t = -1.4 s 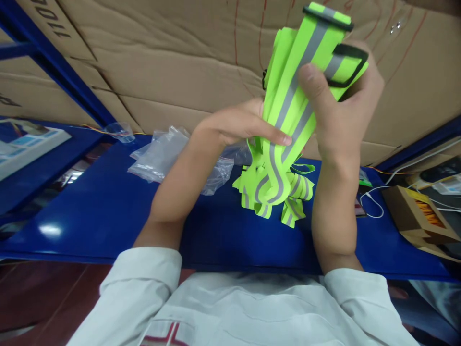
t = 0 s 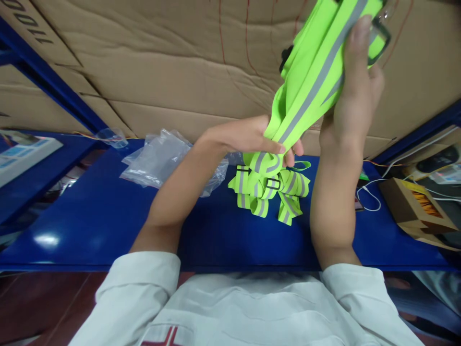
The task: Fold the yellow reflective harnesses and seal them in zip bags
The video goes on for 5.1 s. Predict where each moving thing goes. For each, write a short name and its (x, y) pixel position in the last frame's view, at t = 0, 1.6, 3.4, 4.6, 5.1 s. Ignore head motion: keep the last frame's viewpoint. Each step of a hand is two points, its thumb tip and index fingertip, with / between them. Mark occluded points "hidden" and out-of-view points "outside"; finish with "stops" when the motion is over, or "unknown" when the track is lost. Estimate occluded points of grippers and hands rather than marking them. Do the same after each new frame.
yellow reflective harness: (313, 82) (274, 102) (336, 68) (294, 70) (297, 65)
left hand: (290, 159)/(300, 157) (284, 144)/(280, 151) (276, 162)/(292, 137) (290, 140)/(295, 135) (289, 139)/(291, 125)
right hand: (352, 22)/(318, 34) (319, 48)/(301, 48) (375, 14)/(378, 19) (305, 45)/(310, 58) (328, 29)/(299, 16)

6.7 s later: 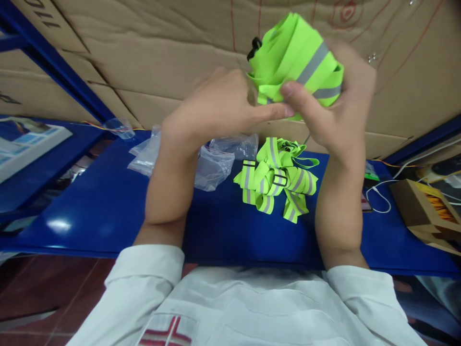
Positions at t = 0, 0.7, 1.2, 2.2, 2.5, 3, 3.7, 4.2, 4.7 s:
yellow reflective harness: (295, 65) (311, 51) (245, 135) (243, 163) (240, 166) (237, 167) (230, 170) (228, 172) (221, 176)
clear zip bag: (212, 170) (212, 170) (226, 192) (214, 202) (220, 184) (216, 182) (214, 183) (216, 178) (210, 179)
left hand: (294, 114)/(269, 111) (261, 127)/(254, 106) (229, 171)/(238, 167) (249, 189)/(231, 146) (243, 192)/(229, 143) (244, 191)/(233, 146) (248, 191)/(224, 140) (245, 185)/(225, 138) (235, 186)/(209, 123)
right hand: (285, 85)/(288, 60) (304, 74)/(307, 44) (242, 140)/(254, 139) (240, 164)/(255, 162) (237, 169)/(253, 165) (230, 171)/(231, 150) (229, 164)/(241, 159) unknown

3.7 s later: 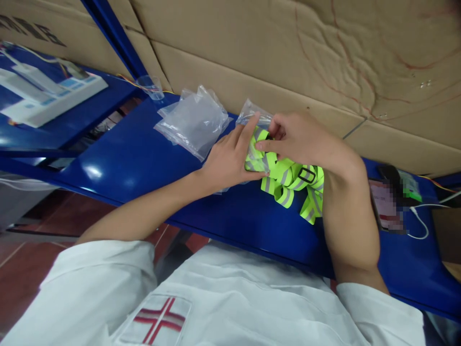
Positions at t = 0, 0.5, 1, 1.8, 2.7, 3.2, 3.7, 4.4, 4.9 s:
yellow reflective harness: (257, 152) (254, 154) (248, 156) (274, 203) (284, 208) (284, 209) (283, 215) (281, 224) (280, 227)
clear zip bag: (246, 161) (250, 157) (250, 154) (265, 192) (295, 194) (292, 201) (293, 207) (291, 216) (289, 218)
left hand: (271, 180)/(258, 116) (269, 172)/(260, 114) (262, 170)/(249, 90) (283, 202)/(291, 179) (284, 197)/(288, 182) (284, 178)/(284, 181) (285, 185)/(282, 183) (283, 193)/(283, 192) (282, 195)/(285, 194)

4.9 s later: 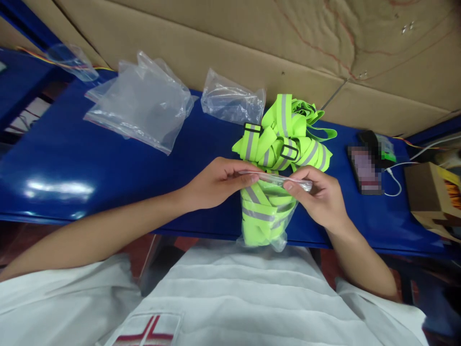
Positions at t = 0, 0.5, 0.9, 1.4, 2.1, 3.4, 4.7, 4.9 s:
yellow reflective harness: (266, 213) (262, 223) (262, 226) (265, 221) (268, 221) (270, 210) (270, 217) (273, 222)
clear zip bag: (267, 209) (263, 219) (264, 222) (266, 218) (270, 217) (273, 207) (273, 213) (275, 218)
left hand: (263, 179)/(267, 178) (268, 190)/(264, 189) (269, 193)/(267, 193) (263, 185)/(259, 188) (263, 179)/(261, 186) (263, 173)/(254, 176) (263, 179)/(256, 185) (263, 184)/(254, 191)
right hand: (284, 184)/(290, 188) (272, 191)/(274, 193) (268, 195)/(271, 199) (276, 191)/(276, 193) (279, 186)/(281, 193) (295, 178)/(308, 191) (292, 187)/(312, 200) (291, 193)/(310, 203)

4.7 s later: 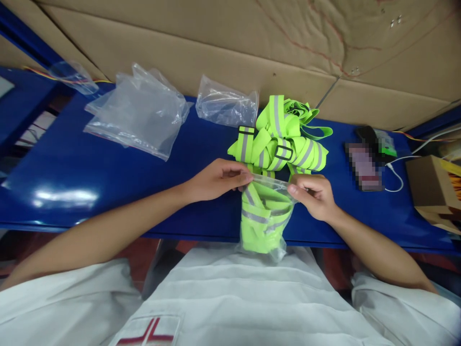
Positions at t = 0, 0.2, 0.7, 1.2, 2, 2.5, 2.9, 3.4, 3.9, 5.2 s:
yellow reflective harness: (264, 218) (266, 223) (269, 222) (271, 181) (187, 118) stops
clear zip bag: (266, 214) (267, 219) (271, 218) (276, 178) (193, 119) stops
clear zip bag: (227, 104) (227, 104) (227, 104) (227, 104) (227, 104) (239, 87) (216, 105) (160, 161) (180, 164) (180, 164)
yellow reflective harness: (279, 154) (279, 154) (279, 154) (279, 154) (279, 154) (279, 154) (279, 154) (279, 154) (279, 154) (294, 186)
left hand: (257, 180)/(252, 186) (257, 185)/(249, 192) (258, 185)/(240, 195) (260, 202)/(263, 180) (207, 138)/(198, 102) (243, 98)/(243, 65) (214, 146)/(200, 91) (178, 182)/(193, 152) (250, 186)/(257, 158) (280, 195)/(262, 149)
right hand: (286, 187)/(308, 199) (285, 193)/(306, 202) (296, 198)/(289, 195) (298, 165)/(297, 167) (302, 161)/(292, 172) (309, 167)/(300, 178) (290, 183)/(289, 190) (267, 196)/(261, 178) (288, 177)/(278, 166) (300, 165)/(302, 149)

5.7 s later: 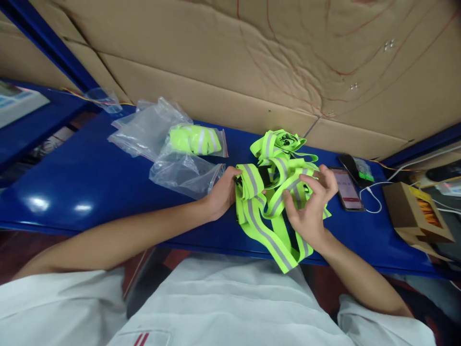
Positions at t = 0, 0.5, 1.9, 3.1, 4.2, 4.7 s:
yellow reflective harness: (277, 204) (270, 206) (273, 214) (272, 219) (273, 216) (273, 213)
left hand: (243, 169)/(260, 175) (248, 163)/(258, 180) (254, 169)/(253, 181) (260, 210)/(259, 203) (261, 213)/(266, 184) (253, 195)/(253, 184)
right hand: (289, 192)/(298, 178) (282, 203)/(281, 195) (267, 208)/(275, 181) (263, 220)/(266, 195) (272, 212)/(278, 188) (293, 191)/(308, 163)

